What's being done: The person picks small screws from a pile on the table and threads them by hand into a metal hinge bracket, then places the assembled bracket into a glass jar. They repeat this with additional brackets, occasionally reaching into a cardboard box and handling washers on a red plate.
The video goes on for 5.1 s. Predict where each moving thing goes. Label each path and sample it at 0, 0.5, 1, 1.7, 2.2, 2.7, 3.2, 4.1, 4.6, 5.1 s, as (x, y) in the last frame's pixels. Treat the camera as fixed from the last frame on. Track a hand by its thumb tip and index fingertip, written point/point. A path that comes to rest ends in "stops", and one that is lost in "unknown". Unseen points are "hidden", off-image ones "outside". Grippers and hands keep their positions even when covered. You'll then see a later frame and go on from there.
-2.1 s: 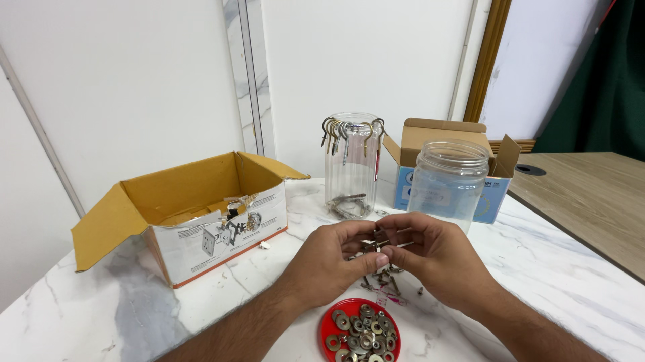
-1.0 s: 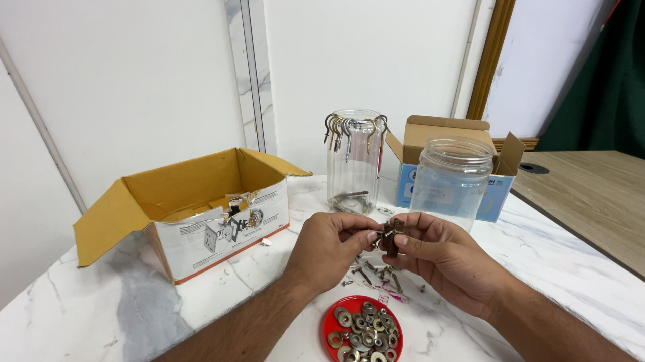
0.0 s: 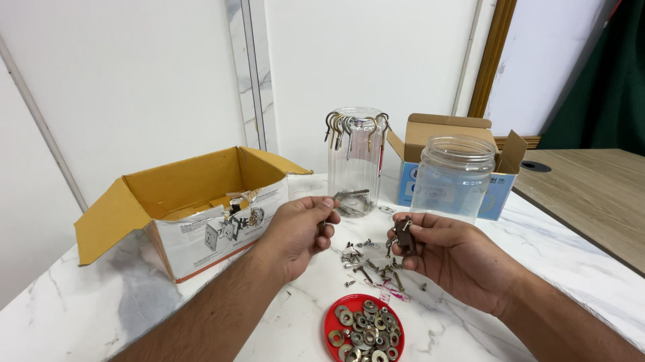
dark brown magnetic bracket: (404, 236) (390, 227) (387, 224) (384, 218) (394, 186) (381, 198) (379, 214) (377, 224) (391, 213) (391, 217)
left hand: (330, 204)/(337, 208) (379, 205)/(382, 231) (390, 213)/(393, 232) (362, 198)/(384, 223) (374, 171)/(402, 188) (364, 187)/(371, 203) (361, 195)/(374, 212) (363, 197)/(365, 218) (374, 212)/(382, 216) (378, 222)/(382, 216)
right hand: (417, 222)/(396, 222) (393, 238)/(391, 221) (392, 234)/(390, 222) (391, 233)/(387, 208) (406, 192)/(396, 156) (393, 214)/(385, 186) (387, 227)/(377, 202) (381, 237)/(376, 209) (394, 227)/(391, 203) (391, 232)/(388, 206)

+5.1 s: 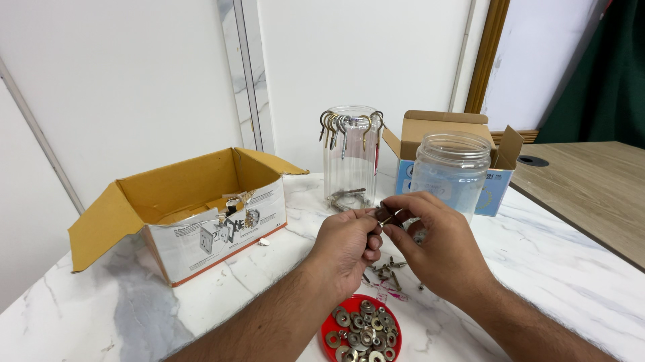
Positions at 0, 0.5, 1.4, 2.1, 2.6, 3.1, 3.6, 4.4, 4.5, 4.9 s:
dark brown magnetic bracket: (388, 215) (398, 219) (443, 209) (387, 126) (380, 96) (374, 111) (376, 237) (401, 247) stops
thin dark nail: hidden hidden (396, 200) (354, 120) (355, 102) hidden hidden hidden hidden hidden
small metal washer: hidden hidden hidden hidden hidden hidden hidden (375, 296) (372, 299) (365, 307)
left hand: (376, 221)/(380, 215) (375, 217)/(379, 215) (361, 211)/(363, 209) (344, 216)/(348, 216) (342, 217)/(347, 217) (343, 216)/(346, 217) (348, 219)/(353, 208) (371, 300)/(364, 289) (369, 302)/(363, 292) (364, 303)/(352, 294)
right hand: (388, 230)/(385, 204) (403, 216)/(393, 203) (409, 200)/(411, 198) (365, 124)/(369, 122) (361, 96)/(363, 96) (357, 114)/(361, 109) (378, 228)/(361, 232) (399, 227)/(387, 236) stops

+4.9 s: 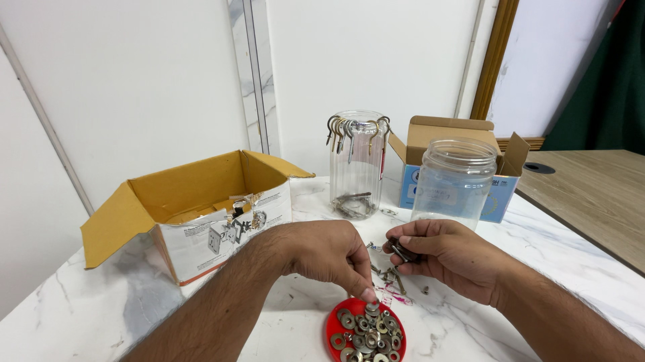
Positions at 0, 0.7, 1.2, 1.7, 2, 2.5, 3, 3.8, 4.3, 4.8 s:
dark brown magnetic bracket: (403, 250) (399, 246) (398, 239) (390, 238) (390, 233) (384, 230) (373, 212) (361, 212) (385, 225) (405, 226)
left hand: (370, 303)/(358, 293) (393, 247)/(379, 238) (387, 241)/(383, 229) (382, 236)/(379, 227) (380, 224)/(379, 222) (371, 216)/(378, 218) (356, 201)/(367, 198) (347, 203)/(355, 200) (372, 211)/(380, 215) (408, 227)/(397, 200)
right hand: (404, 231)/(392, 239) (403, 227)/(395, 237) (410, 223)/(396, 235) (409, 223)/(390, 235) (406, 226)/(389, 231) (404, 228)/(389, 239) (398, 235)/(390, 242) (468, 156)/(472, 153) (374, 236)/(368, 244) (414, 209)/(392, 235)

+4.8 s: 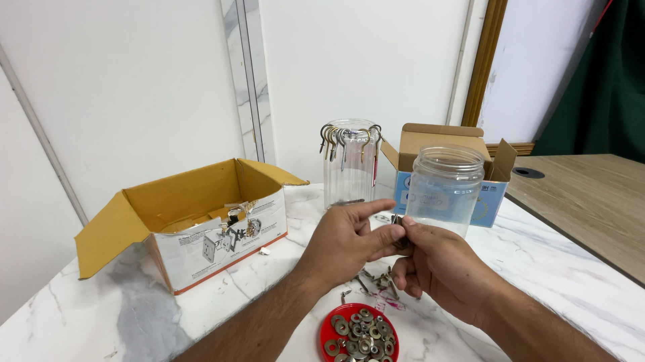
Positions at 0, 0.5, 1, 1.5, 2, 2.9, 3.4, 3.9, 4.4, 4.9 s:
dark brown magnetic bracket: (400, 231) (399, 234) (401, 241) (401, 241) (398, 241) (401, 243) (409, 249) (454, 215) (505, 177) (487, 174)
long silver screw: hidden hidden (394, 230) (393, 232) (391, 235) (387, 237) (380, 218) (382, 222) (467, 143) hidden
left hand: (403, 232)/(393, 206) (406, 252)/(398, 215) (398, 247)/(397, 218) (396, 249)/(393, 226) (394, 250)/(385, 236) (393, 247)/(389, 236) (385, 223)/(379, 219) (388, 225)/(385, 224) (367, 213)/(360, 226) (361, 208)/(364, 225)
right hand: (409, 214)/(388, 240) (408, 216)/(397, 247) (407, 218)/(392, 246) (405, 218)/(396, 251) (405, 223)/(396, 253) (413, 225)/(391, 238) (412, 215)/(393, 241) (400, 222)/(397, 242) (470, 157)/(478, 154) (454, 160)/(469, 151)

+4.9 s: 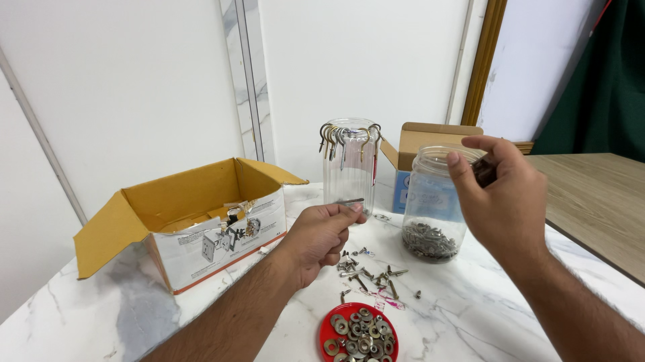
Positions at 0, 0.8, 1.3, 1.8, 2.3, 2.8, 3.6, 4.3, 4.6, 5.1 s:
dark brown magnetic bracket: (485, 172) (400, 228) (394, 236) (393, 237) (400, 226) (408, 218) (405, 254) (470, 210) (463, 208) hidden
wide clear jar with threaded neck: (439, 204) (439, 204) (439, 204) (439, 204) (439, 204) (439, 204) (439, 204) (432, 200) (426, 198) (370, 211)
handful of small screws: hidden hidden hidden hidden hidden hidden (348, 234) (341, 239) (340, 238) (291, 198)
left hand: (359, 207)/(363, 224) (394, 228)/(407, 229) (387, 229)/(385, 238) (388, 221)/(387, 229) (398, 221)/(407, 208) (398, 214)/(408, 210) (339, 204)/(357, 206) (344, 223)/(345, 213) (330, 207)/(343, 215) (245, 167)/(280, 169)
right hand: (452, 158)/(467, 149) (401, 224)/(393, 219) (393, 226)/(387, 222) (402, 221)/(390, 215) (414, 210)/(396, 214) (425, 205)/(410, 203) (371, 258)/(380, 246) (412, 229)/(460, 189) (407, 227)/(445, 197) (383, 253)/(399, 182)

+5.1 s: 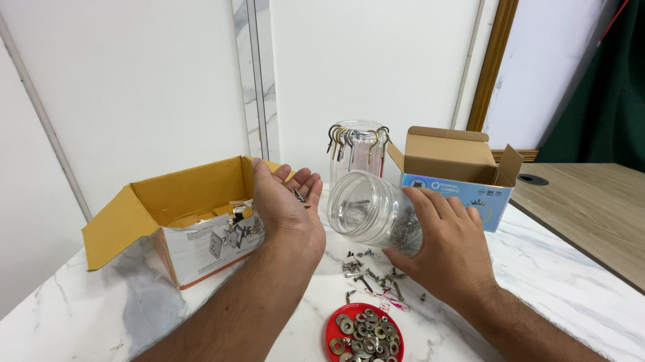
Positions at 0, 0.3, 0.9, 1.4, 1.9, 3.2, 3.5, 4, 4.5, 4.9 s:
dark brown magnetic bracket: hidden hidden hidden (475, 214) (473, 258) (412, 279) (405, 268) (386, 263) (382, 261) (374, 243)
wide clear jar with threaded neck: (379, 213) (390, 207) (403, 203) (442, 205) stops
handful of small screws: (299, 197) (360, 203) hidden hidden hidden hidden hidden hidden hidden hidden
left hand: (256, 165)/(289, 168) (295, 149)/(320, 150) (314, 132)/(331, 130) (323, 189)/(341, 203) (337, 227)/(332, 237) (341, 243)/(334, 243) (341, 243)/(334, 243) (340, 245)/(334, 243) (328, 257)/(352, 246) (331, 246)/(344, 238)
right hand: (389, 255)/(408, 185) (393, 252)/(416, 185) (397, 247)/(430, 184) (423, 230)/(467, 213) (479, 272)/(467, 264) (405, 300)/(401, 254) (404, 287)/(396, 250) (395, 264)/(378, 242) (383, 272)/(377, 248) (381, 254)/(370, 233)

